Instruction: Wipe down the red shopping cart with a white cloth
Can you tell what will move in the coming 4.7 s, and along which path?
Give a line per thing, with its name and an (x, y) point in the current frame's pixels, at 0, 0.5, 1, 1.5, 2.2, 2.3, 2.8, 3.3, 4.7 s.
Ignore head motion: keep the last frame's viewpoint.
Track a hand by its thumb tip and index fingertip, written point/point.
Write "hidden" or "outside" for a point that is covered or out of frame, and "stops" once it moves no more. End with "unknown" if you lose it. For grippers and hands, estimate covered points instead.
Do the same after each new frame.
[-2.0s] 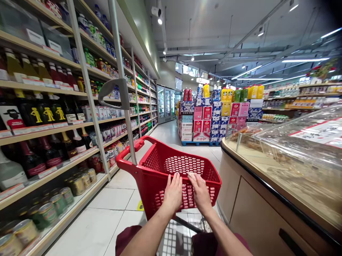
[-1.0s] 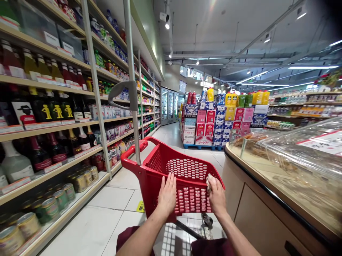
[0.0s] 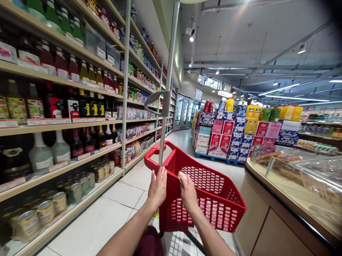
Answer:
white cloth: (180, 175) (190, 179) (198, 185) (204, 189) (236, 196) (214, 190) (172, 172) (157, 156) (159, 128)
left hand: (163, 185)/(166, 170) (162, 186)/(167, 170) (177, 192)/(182, 178) (190, 197)/(193, 183) (187, 195)/(190, 180) (188, 196)/(191, 182) (154, 179)/(156, 164) (147, 172)/(149, 156) (148, 165)/(151, 148)
right hand: (184, 182)/(179, 174) (189, 185)/(185, 175) (204, 193)/(200, 182) (215, 198)/(209, 187) (233, 204)/(229, 190) (222, 201)/(216, 187) (178, 175)/(173, 168) (163, 160)/(153, 156) (167, 142)/(157, 135)

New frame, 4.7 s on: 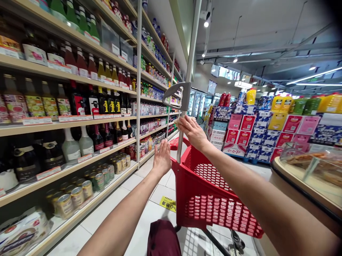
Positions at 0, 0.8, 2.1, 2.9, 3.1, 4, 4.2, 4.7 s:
white cloth: (178, 122) (177, 130) (176, 181) (178, 189) (180, 187) (181, 196) (177, 180) (197, 173)
left hand: (167, 160)/(169, 143) (166, 162)/(169, 144) (167, 189)/(170, 171) (166, 194)/(170, 176) (167, 193)/(171, 176) (169, 193)/(173, 175) (171, 190)/(174, 173) (177, 176)/(181, 161)
right hand: (187, 137)/(176, 130) (187, 141)/(178, 134) (180, 191)/(174, 184) (183, 195)/(176, 189) (183, 195)/(176, 189) (183, 199)/(177, 193) (182, 193)/(176, 187) (205, 182)/(199, 172)

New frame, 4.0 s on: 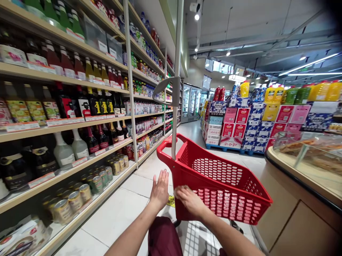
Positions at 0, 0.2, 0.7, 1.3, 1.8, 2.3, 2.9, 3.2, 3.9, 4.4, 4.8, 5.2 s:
red shopping cart: (211, 182) (211, 182) (209, 180) (209, 180) (220, 173) (222, 164) (224, 173) (214, 177) (219, 189) (225, 184) (221, 186) (218, 188)
white cloth: (177, 191) (173, 176) (191, 168) (233, 183) (212, 169) (248, 168) (276, 168) (270, 175) (225, 165) (219, 167) (215, 166) (212, 166)
left hand: (165, 189)/(168, 172) (166, 186)/(169, 170) (172, 172)/(175, 157) (173, 163)/(175, 155) (204, 171)/(204, 167) (243, 172)/(234, 172) (236, 160)/(225, 155) (230, 166)/(224, 160) (223, 167)/(222, 155) (218, 166)/(221, 163) (224, 169)/(229, 168) (217, 167)/(220, 168)
right hand: (179, 194)/(173, 188) (178, 189)/(172, 182) (200, 175)/(194, 166) (233, 189)/(225, 176) (218, 176)/(208, 163) (256, 181)/(244, 164) (282, 173)/(268, 162) (266, 178)/(253, 165) (234, 166)/(228, 154) (255, 174)/(251, 162) (256, 175)/(247, 162) (256, 178)/(245, 167)

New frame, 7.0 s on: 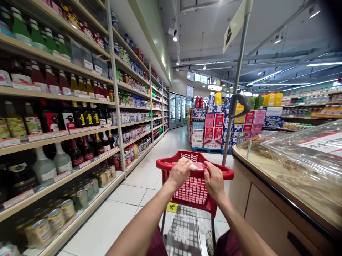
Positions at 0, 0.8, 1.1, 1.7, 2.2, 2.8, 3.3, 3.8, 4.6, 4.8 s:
white cloth: (192, 166) (186, 163) (196, 163) (224, 164) (213, 166) (195, 166) (197, 169) (209, 165) (200, 170) (216, 168)
left hand: (185, 168)/(189, 164) (189, 173)/(185, 158) (184, 172)/(181, 161) (183, 169)/(182, 161) (183, 169)/(181, 161) (181, 170)/(179, 161) (183, 170)/(181, 162) stops
right hand: (207, 171)/(204, 163) (187, 167)/(185, 157) (204, 170)/(200, 163) (224, 172)/(220, 163) (217, 176)/(215, 166) (202, 176)/(198, 165) (209, 178)/(201, 171) (214, 174)/(207, 165) (211, 177)/(202, 175) (223, 172)/(215, 169)

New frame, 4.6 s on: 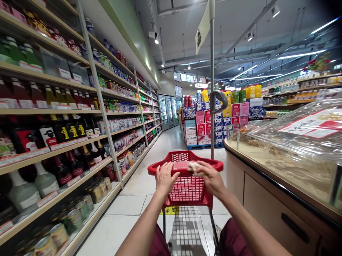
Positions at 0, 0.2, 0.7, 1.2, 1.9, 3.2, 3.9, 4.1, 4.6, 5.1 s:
red shopping cart: (186, 180) (184, 179) (182, 178) (182, 180) (183, 179) (178, 180) (180, 179) (180, 182) stops
white cloth: (193, 168) (209, 164) (209, 162) (199, 162) (196, 160) (204, 164) (217, 159) (206, 165) (226, 156) (209, 164)
left hand: (177, 170)/(174, 162) (180, 170)/(176, 162) (180, 171)/(176, 162) (181, 170)/(177, 162) (175, 171)/(172, 165) (194, 180)/(188, 170) (189, 188)/(184, 173) (191, 189)/(187, 174) (200, 190)/(195, 175) (197, 193)/(195, 176)
right hand: (204, 173)/(196, 173) (216, 167)/(208, 165) (210, 169)/(205, 165) (206, 168)/(199, 160) (201, 165)/(194, 158) (212, 166)/(206, 164) (218, 164)/(212, 160) (215, 168)/(208, 165) (225, 167)/(219, 162) (215, 167)/(210, 164)

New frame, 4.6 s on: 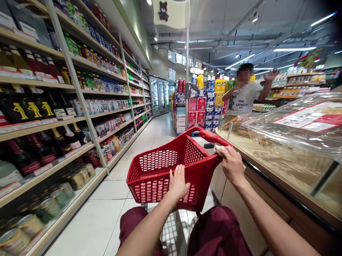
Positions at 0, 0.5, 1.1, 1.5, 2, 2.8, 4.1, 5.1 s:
red shopping cart: (172, 172) (170, 174) (168, 175) (162, 178) (161, 177) (146, 176) (172, 174) (172, 172)
white cloth: (218, 149) (200, 156) (210, 150) (202, 153) (184, 165) (166, 160) (209, 148) (210, 167)
left hand: (188, 184)/(184, 167) (185, 186)/(184, 169) (176, 188)/(178, 170) (170, 188)/(173, 172) (167, 188)/(169, 174) (148, 180)/(151, 178) (172, 175)/(174, 176) (168, 176)/(172, 170)
right hand: (216, 160)/(210, 154) (206, 159)/(200, 156) (207, 157)/(202, 154) (199, 157)/(195, 155) (189, 166)/(184, 165) (174, 161)/(169, 159) (210, 154)/(204, 148) (213, 180)/(209, 172)

